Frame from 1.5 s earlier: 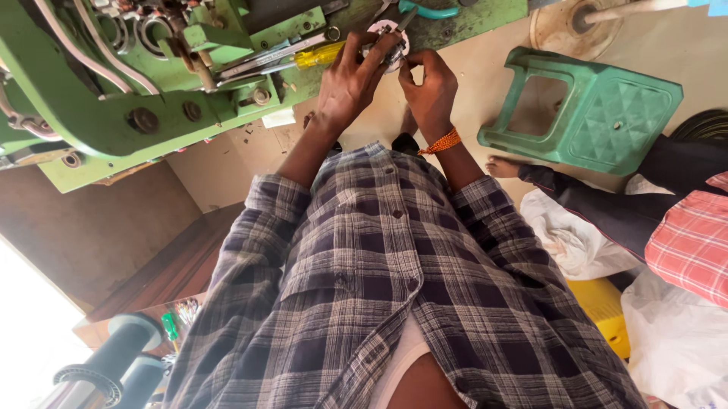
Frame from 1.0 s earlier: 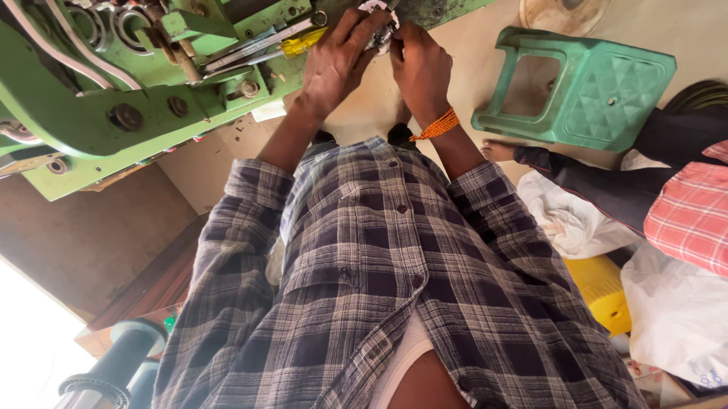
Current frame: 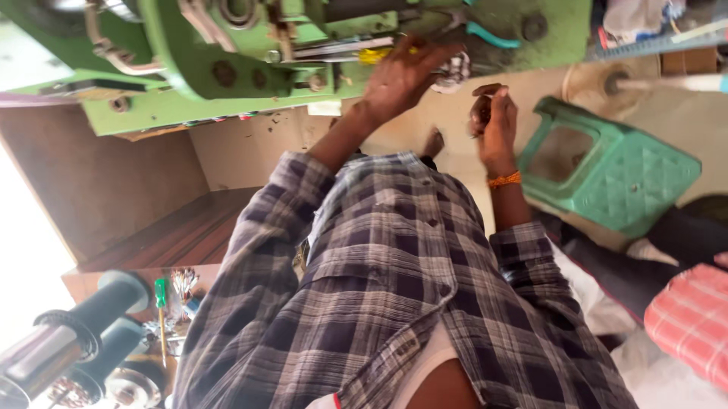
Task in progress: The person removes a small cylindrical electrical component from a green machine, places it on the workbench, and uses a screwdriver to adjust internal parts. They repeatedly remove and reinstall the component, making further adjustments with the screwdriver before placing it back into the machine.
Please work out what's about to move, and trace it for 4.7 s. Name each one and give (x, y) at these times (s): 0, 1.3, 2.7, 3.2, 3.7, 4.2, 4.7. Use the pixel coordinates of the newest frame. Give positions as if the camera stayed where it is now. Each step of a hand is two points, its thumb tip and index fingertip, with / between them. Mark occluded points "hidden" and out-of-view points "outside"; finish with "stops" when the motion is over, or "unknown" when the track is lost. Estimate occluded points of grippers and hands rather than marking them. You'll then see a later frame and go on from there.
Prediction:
round metal component with shaft: (450, 68) (442, 78) (435, 62) (431, 62) (429, 62) (430, 66) (441, 58)
metal hex key: hidden hidden (446, 81) (435, 83) (438, 80) (480, 104) (448, 101)
left hand: (441, 79)/(466, 47) (464, 58)/(469, 47) (444, 29)/(438, 27) (445, 28)/(439, 20) (424, 74)/(437, 36) (430, 85)/(433, 34) (442, 70)/(445, 41)
right hand: (497, 93)/(477, 101) (449, 209)/(447, 190) (460, 90)/(449, 86) (447, 89)/(437, 89) (445, 83)/(436, 85) (489, 109)/(487, 104) (453, 111)/(454, 99)

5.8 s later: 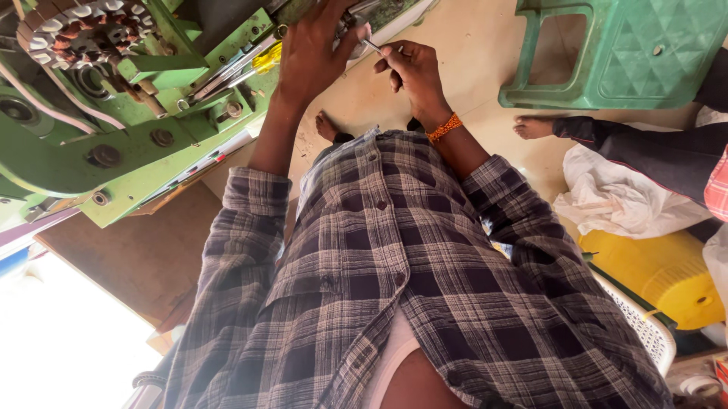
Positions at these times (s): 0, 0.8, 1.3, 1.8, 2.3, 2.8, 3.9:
round metal component with shaft: (355, 35) (369, 40) (381, 35) (383, 34) (383, 40) (370, 50) (349, 67)
metal hex key: (377, 48) (405, 44) (419, 28) (423, 28) (469, 26) (445, 32) (394, 57)
left hand: (358, 28)/outside (373, 57)/(369, 18) (394, 53)/(378, 15) (400, 47)/(385, 15) (395, 55)/(384, 21) (381, 66)/(372, 34) (361, 86)/(351, 51)
right hand: (386, 47)/(381, 57) (392, 50)/(393, 29) (409, 35)/(408, 20) (416, 30)/(414, 18) (469, 22)/(466, 12) (461, 32)/(462, 24) (406, 60)/(407, 52)

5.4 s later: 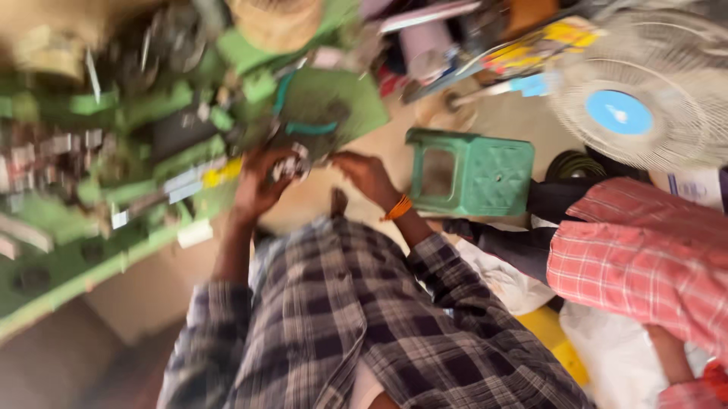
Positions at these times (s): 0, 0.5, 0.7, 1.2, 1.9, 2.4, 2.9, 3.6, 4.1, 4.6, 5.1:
round metal component with shaft: (290, 166) (285, 162) (285, 159) (281, 152) (281, 146) (281, 146) (289, 145) (282, 157) (273, 162) (276, 158) (282, 154)
metal hex key: (324, 164) (314, 159) (315, 160) (342, 175) (345, 198) (356, 183) (358, 173) (314, 154) (306, 164) (308, 163) (317, 157)
left hand: (295, 178)/(292, 154) (288, 174)/(288, 150) (286, 172)/(284, 148) (281, 161)/(277, 137) (281, 156)/(278, 129) (281, 156)/(277, 130) (289, 167)/(284, 139) (289, 168)/(277, 141) (281, 172)/(264, 146) (295, 165)/(265, 143) (300, 160)/(271, 138)
right hand: (344, 169)/(330, 157) (326, 163)/(321, 156) (329, 157)/(325, 150) (351, 180)/(346, 173) (350, 204)/(350, 197) (361, 188)/(360, 181) (369, 177)/(360, 171) (326, 160)/(323, 150) (317, 166)/(315, 158) (320, 160)/(313, 157) (331, 138)/(333, 163)

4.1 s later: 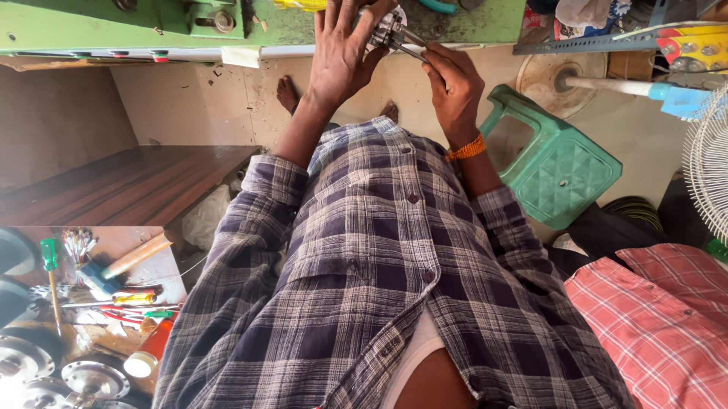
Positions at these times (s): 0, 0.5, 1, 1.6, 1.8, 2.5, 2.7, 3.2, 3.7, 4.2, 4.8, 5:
round metal component with shaft: (384, 28) (391, 25) (399, 24) (408, 51) (411, 48) (399, 33) (397, 34) (398, 29) (400, 32) stops
metal hex key: (415, 55) (421, 53) (432, 52) (444, 75) (447, 73) (462, 73) (425, 86) (418, 79) (415, 78) (424, 75) (434, 53) (439, 67)
left hand: (384, 48)/outside (404, 48)/outside (412, 45)/outside (413, 73)/(416, 31) (415, 75)/(419, 35) (402, 57)/(398, 9) (397, 50)/(385, 3) (398, 44)/outside (401, 51)/(405, 6) (411, 48)/(416, 11) (404, 48)/(409, 8) (405, 58)/(399, 3)
right hand: (426, 64)/(429, 53) (439, 57)/(429, 49) (465, 37)/(443, 70) (470, 57)/(461, 87) (472, 58)/(462, 87) (479, 47)/(465, 43) (432, 58)/(422, 57) (419, 50)/(411, 47) (414, 58)/(412, 49) (404, 88)/(415, 59) (407, 66)/(434, 5) (421, 63)/(429, 45)

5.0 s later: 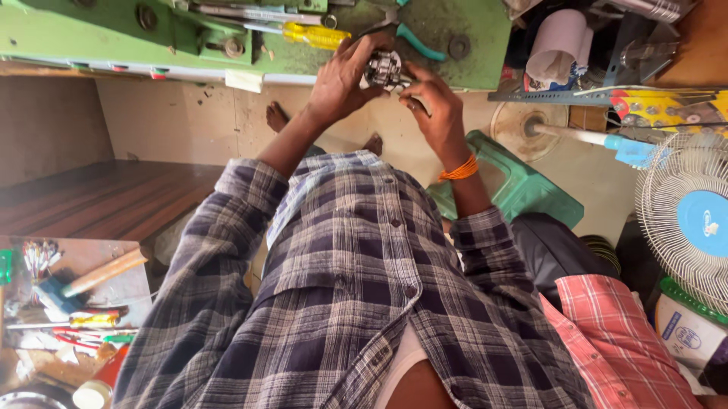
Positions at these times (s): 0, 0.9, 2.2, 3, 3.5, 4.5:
round metal component with shaft: (386, 69) (387, 85) (388, 93) (403, 108) (400, 108) (382, 95)
metal hex key: (416, 103) (436, 83) (431, 63) hidden hidden (428, 80)
left hand: (386, 92)/(382, 44) (392, 107)/(396, 69) (392, 114)/(397, 73) (404, 126)/(409, 87) (395, 126)/(400, 77) (380, 118)/(387, 79)
right hand: (400, 98)/(408, 83) (424, 83)/(432, 76) (419, 73)/(423, 69) (388, 64)/(394, 59) (437, 18)/(440, 32) (410, 92)/(413, 93)

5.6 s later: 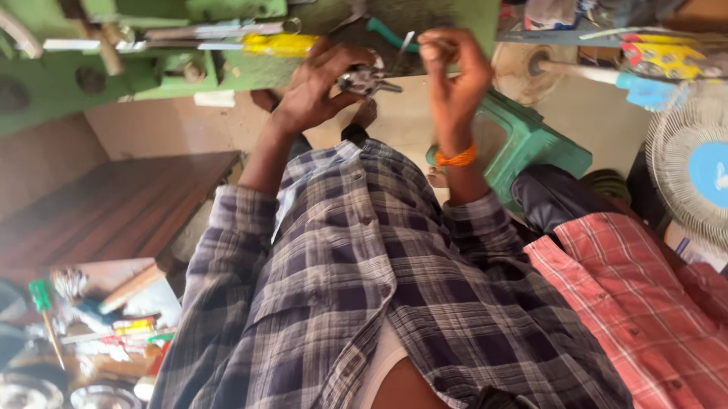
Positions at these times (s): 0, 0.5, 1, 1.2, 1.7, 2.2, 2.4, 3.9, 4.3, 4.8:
round metal component with shaft: (363, 77) (372, 84) (372, 72) (368, 64) (347, 92) (321, 108) (328, 104) outside outside outside
metal hex key: (406, 44) (408, 40) (411, 35) (411, 34) (384, 61) (362, 102) (365, 114) (143, 85) (109, 17) (92, 22)
left hand: (362, 100)/(366, 62) (374, 105)/(380, 68) (376, 97)/(383, 52) (377, 87)/(375, 40) (351, 115)/(347, 79) (333, 138)/(319, 108) (331, 144)/(329, 121) (127, 87)/(134, 77) (159, 12)/outside (126, 9)/outside

